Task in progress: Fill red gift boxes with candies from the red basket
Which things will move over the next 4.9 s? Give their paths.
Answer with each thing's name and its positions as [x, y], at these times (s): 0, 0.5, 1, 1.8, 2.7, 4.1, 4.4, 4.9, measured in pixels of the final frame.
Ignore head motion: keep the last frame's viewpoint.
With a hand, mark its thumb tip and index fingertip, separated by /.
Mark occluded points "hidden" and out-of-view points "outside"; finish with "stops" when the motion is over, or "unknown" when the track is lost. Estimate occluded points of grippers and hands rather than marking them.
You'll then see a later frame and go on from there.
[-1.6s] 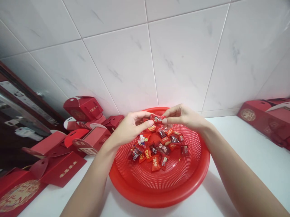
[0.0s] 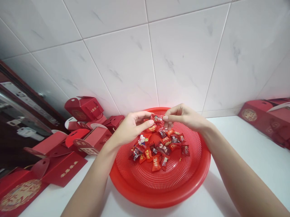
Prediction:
bunch of red wrapped candies: [158, 119] [157, 120] [158, 120] [153, 122] [155, 121] [162, 118] stops
left hand: [157, 121]/[157, 120] [157, 122]/[158, 120] [159, 126]/[159, 119] [156, 125]/[158, 119] [158, 128]/[157, 119] [186, 153]/[183, 148] [177, 155]/[168, 149] [157, 163]/[161, 158]
right hand: [160, 121]/[165, 127] [160, 122]/[160, 123] [160, 122]/[160, 122] [191, 118]/[191, 118] [156, 124]/[149, 120] [166, 119]/[162, 118] stops

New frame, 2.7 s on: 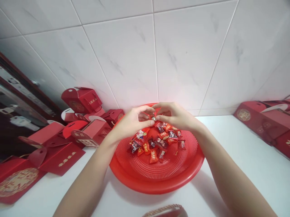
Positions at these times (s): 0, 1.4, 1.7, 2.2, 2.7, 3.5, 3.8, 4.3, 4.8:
bunch of red wrapped candies: [155, 116] [161, 113] [162, 114] [162, 115] [161, 116] [160, 117] [160, 118] [160, 117] [163, 114]
red snack packet with cartoon print: [140, 135] [140, 135] [140, 135] [140, 135] [140, 135] [140, 135] [140, 135] [141, 139] [137, 142]
left hand: [157, 122]/[157, 114] [182, 147]/[179, 143] [174, 149]/[166, 144] [155, 156]/[158, 151] [159, 153]/[156, 150] [150, 150]/[153, 138] [139, 128]/[144, 128] [140, 135]/[140, 133] [145, 121]/[145, 122]
right hand: [155, 118]/[149, 115] [165, 114]/[161, 114] [166, 115]/[161, 114] [164, 116]/[161, 115] [163, 116]/[161, 117] [162, 118]/[159, 119] [162, 118]/[159, 118] [162, 119]/[160, 119] [164, 115]/[162, 115]

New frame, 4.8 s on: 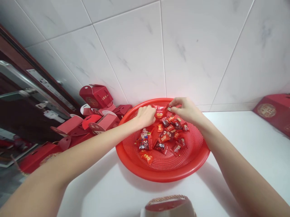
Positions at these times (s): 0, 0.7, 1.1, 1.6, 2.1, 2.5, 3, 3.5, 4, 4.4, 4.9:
bunch of red wrapped candies: [169, 108] [172, 104] [173, 102] [175, 105] [173, 101] [176, 100] [176, 101] [177, 100] [177, 100] [173, 100] [172, 101]
left hand: [152, 116]/[152, 117] [159, 125]/[159, 124] [161, 112]/[157, 112] [154, 107]/[154, 108] [162, 114]/[160, 115] [165, 133]/[172, 131] [165, 135]/[160, 131] [161, 120]/[166, 114] [169, 125]/[170, 124] [170, 105]/[164, 97] [172, 107]/[164, 101]
right hand: [171, 110]/[169, 109] [174, 105]/[170, 104] [173, 102]/[171, 102] [175, 104]/[174, 107] [171, 103]/[172, 104] [175, 99]/[176, 100] [174, 99]/[170, 98] [174, 98]/[171, 97] [174, 98]/[171, 96] [173, 99]/[168, 96] [170, 100]/[168, 98]

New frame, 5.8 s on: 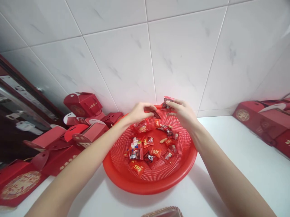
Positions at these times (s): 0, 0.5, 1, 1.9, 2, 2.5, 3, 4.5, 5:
bunch of red wrapped candies: [169, 104] [164, 107] stops
red snack packet with cartoon print: [135, 144] [135, 144] [135, 144] [129, 148] [129, 149] [135, 156] [137, 148] [136, 145] [136, 145]
left hand: [155, 115]/[156, 114] [156, 113]/[154, 114] [148, 136]/[149, 132] [140, 151]/[136, 139] [140, 150]/[136, 137] [142, 154]/[135, 146] [147, 152]/[141, 143] [153, 139]/[155, 137] unknown
right hand: [165, 101]/[164, 102] [161, 104]/[160, 103] [160, 105]/[158, 104] [159, 107]/[158, 106] [160, 107]/[159, 106] stops

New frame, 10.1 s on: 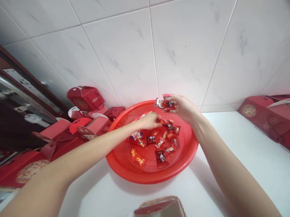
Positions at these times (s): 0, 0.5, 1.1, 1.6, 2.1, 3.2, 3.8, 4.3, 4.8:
bunch of red wrapped candies: [165, 103] [166, 101] [165, 102] [162, 102] hidden outside outside outside outside
open red gift box with rope handle: [159, 208] [159, 208] [159, 208] [159, 208] [159, 208] outside outside [169, 214] outside
left hand: [162, 125]/[159, 126] [162, 107]/[158, 101] [162, 107]/[160, 101] [160, 106]/[161, 100] unknown

